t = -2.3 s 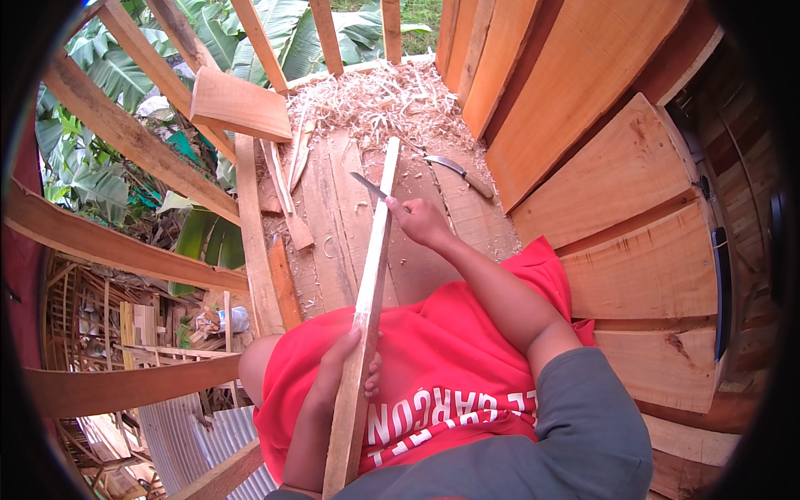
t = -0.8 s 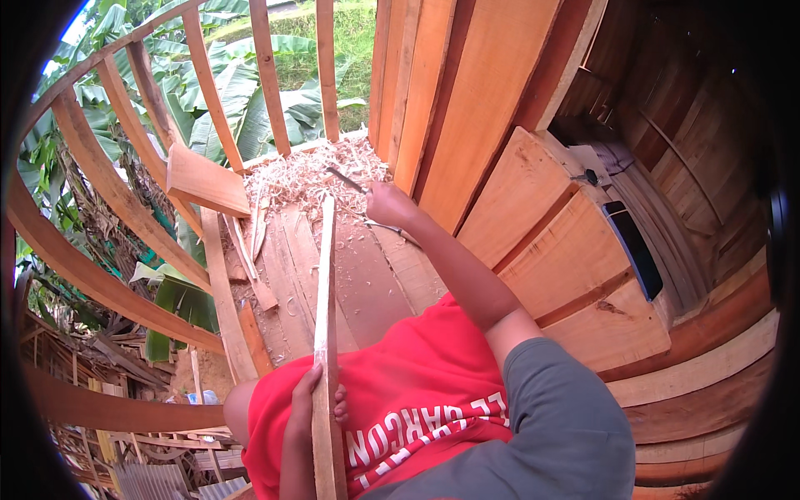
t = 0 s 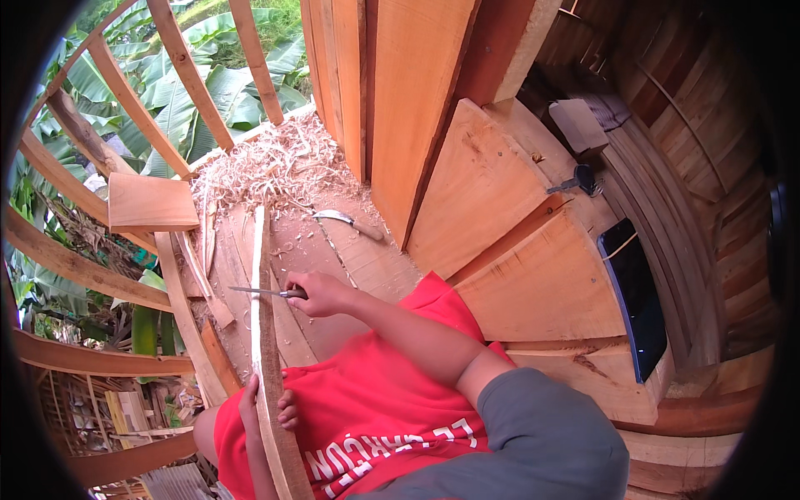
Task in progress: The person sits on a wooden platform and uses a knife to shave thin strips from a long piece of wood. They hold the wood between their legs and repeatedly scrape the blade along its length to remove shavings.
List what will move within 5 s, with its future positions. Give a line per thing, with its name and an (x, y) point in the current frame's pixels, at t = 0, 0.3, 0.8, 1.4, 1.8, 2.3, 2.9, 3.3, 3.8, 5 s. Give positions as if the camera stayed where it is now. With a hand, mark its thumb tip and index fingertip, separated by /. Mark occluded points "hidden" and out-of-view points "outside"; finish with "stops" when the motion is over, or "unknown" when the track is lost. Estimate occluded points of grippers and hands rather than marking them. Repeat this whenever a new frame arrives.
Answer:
long wooden stick: (262, 350) (263, 338) (262, 332) (261, 337) (271, 356) (276, 374) (278, 385) (288, 401) (300, 402) (282, 402)
straight knife with dark handle: (278, 294) (276, 295) (276, 295) (275, 292) (275, 317) (294, 271) (281, 277) (290, 327) (298, 329) (273, 326)
left hand: (249, 375)/(282, 373) (248, 370)/(281, 368) (247, 368)/(280, 365) (246, 369)/(279, 366) (258, 372)/(291, 371) (266, 384)/(297, 390) (267, 402)/(297, 401) (279, 399)/(305, 411) (284, 394)/(309, 406) (263, 390)/(291, 405)
right hand: (293, 302)/(292, 291) (293, 303)/(291, 294) (292, 302)/(292, 294) (288, 296)/(292, 295) (281, 293)/(302, 307) (299, 266)/(317, 277) (292, 281)/(308, 287) (289, 314)/(316, 319) (293, 313)/(318, 313) (276, 312)/(305, 312)

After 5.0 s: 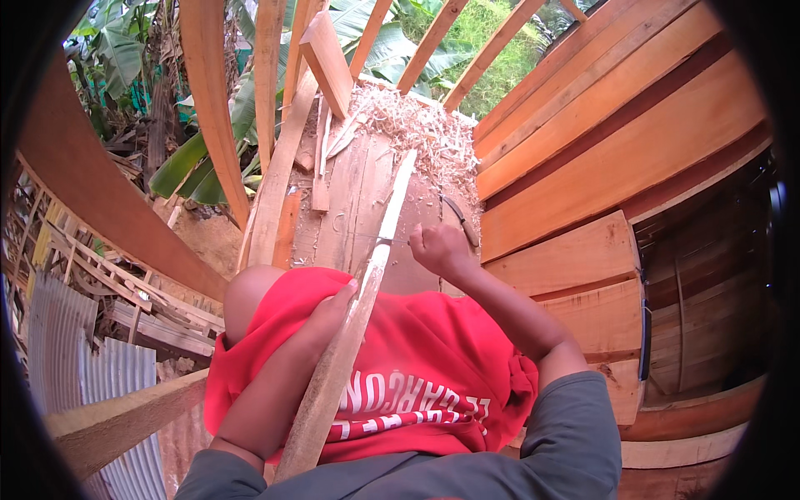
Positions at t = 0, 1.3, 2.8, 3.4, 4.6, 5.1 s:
long wooden stick: (361, 306) (355, 301) (349, 300) (349, 299) (354, 302) (349, 293)
straight knife with dark handle: (391, 241) (385, 235) (359, 262) (369, 245) (382, 227) (380, 216)
left hand: (353, 284)/(366, 314) (344, 278)/(358, 310) stops
right hand: (414, 233)/(426, 251) (402, 227)/(415, 246) (393, 232)/(405, 249) (394, 224)/(404, 241) (412, 207)/(421, 223) (404, 205)/(413, 223)

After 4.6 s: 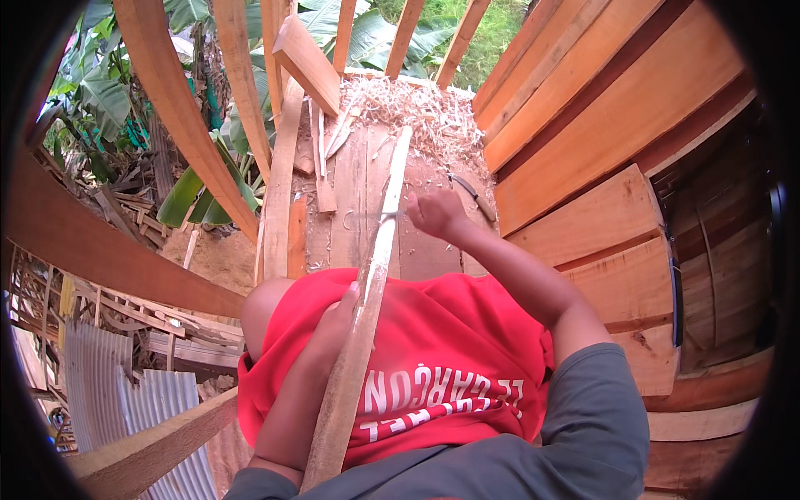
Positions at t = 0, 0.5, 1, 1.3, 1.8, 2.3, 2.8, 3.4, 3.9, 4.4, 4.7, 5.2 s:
long wooden stick: (370, 297) (364, 289) (390, 283) (391, 271) (386, 264) (386, 267) (390, 269) (383, 264) (383, 265) (390, 270) (390, 275) (383, 284)
straight knife with dark handle: (391, 215) (388, 204) (410, 212) (408, 208) (401, 202) (407, 196) (410, 198) (407, 184) (396, 208) (394, 234) (407, 235) (391, 244)
left hand: (355, 281)/(372, 308) (352, 279)/(370, 303) (390, 292)/(394, 308) (385, 290)/(391, 307) (379, 283)/(383, 306) (377, 287)/(383, 309) (380, 287)/(384, 310) (374, 284)/(382, 304) (372, 284)/(383, 305) (383, 290)/(385, 313) (383, 289)/(387, 311) (377, 284)/(386, 305)
right hand: (417, 190)/(430, 205) (410, 190)/(423, 206) (424, 203)/(431, 222) (422, 204)/(431, 223) (414, 199)/(421, 217) (415, 192)/(422, 210) (420, 195)/(424, 212) (425, 191)/(428, 211) (414, 195)/(419, 214) (418, 206)/(432, 222) (420, 216)/(435, 231) (411, 215)/(427, 232)

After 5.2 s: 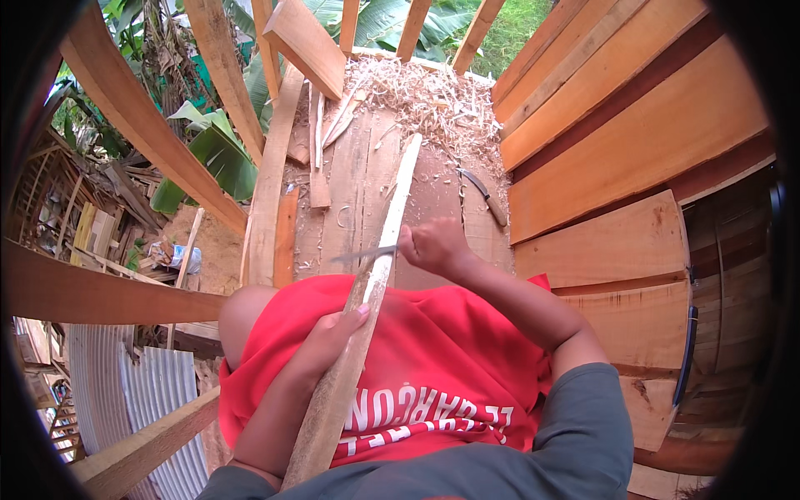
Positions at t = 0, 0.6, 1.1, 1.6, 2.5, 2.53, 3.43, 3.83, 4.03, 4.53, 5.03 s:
long wooden stick: (369, 301) (360, 298) (356, 297) (356, 297) (356, 288) (355, 286) (352, 281) stops
straight knife with dark handle: (386, 250) (392, 203) (377, 221) (401, 177) (471, 150) (479, 149) (385, 225) (422, 194) stops
left hand: (362, 302)/(371, 323) (355, 305)/(367, 324) (351, 306)/(363, 324) (350, 306)/(364, 324) (341, 309)/(354, 331) (339, 307)/(352, 330) unknown
right hand: (410, 219)/(428, 238) (415, 190)/(434, 209) (406, 188)/(426, 205) (423, 168)/(438, 185) (475, 142)/(478, 158) (482, 142)/(482, 157) (408, 229)/(403, 221) (432, 208)/(434, 195) (383, 297)/(370, 274) (374, 325)/(377, 327) (441, 207)/(440, 197)

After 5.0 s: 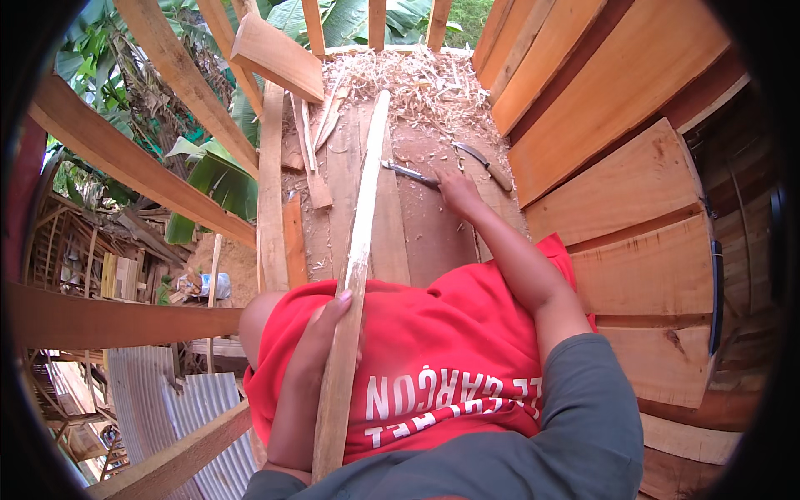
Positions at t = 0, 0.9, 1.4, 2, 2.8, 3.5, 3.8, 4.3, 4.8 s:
straight knife with dark handle: (419, 177) (453, 146) (456, 161) (454, 169) (478, 165) (472, 207) (463, 209) (440, 207) (412, 219)
right hand: (442, 186)/(440, 177) (471, 155)/(467, 149) (466, 177)/(467, 168) (466, 176)/(464, 168) (490, 184)/(485, 175) (485, 203)/(476, 197) (473, 202)/(464, 194) (454, 203)/(445, 195) (440, 214)/(425, 210)

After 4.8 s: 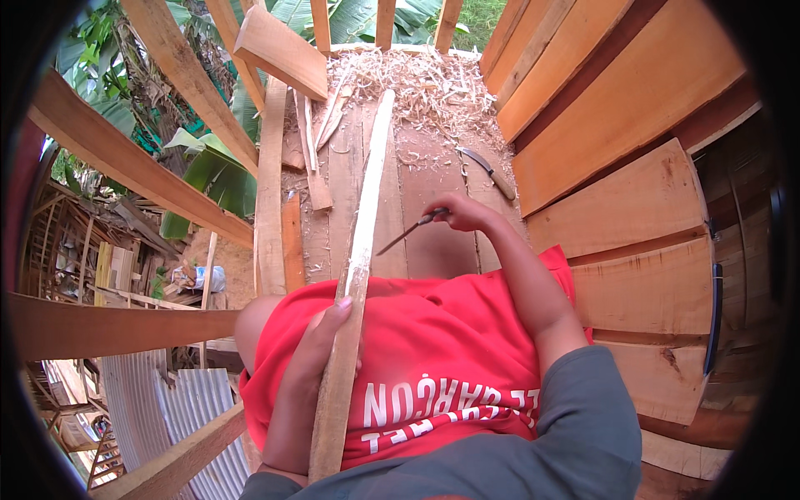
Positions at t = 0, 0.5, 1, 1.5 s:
straight knife with dark handle: (416, 225) (402, 207) (386, 126) (358, 192)
right hand: (442, 219)/(428, 214) (426, 196)/(414, 191) (407, 154)/(408, 150) (371, 198)/(369, 191)

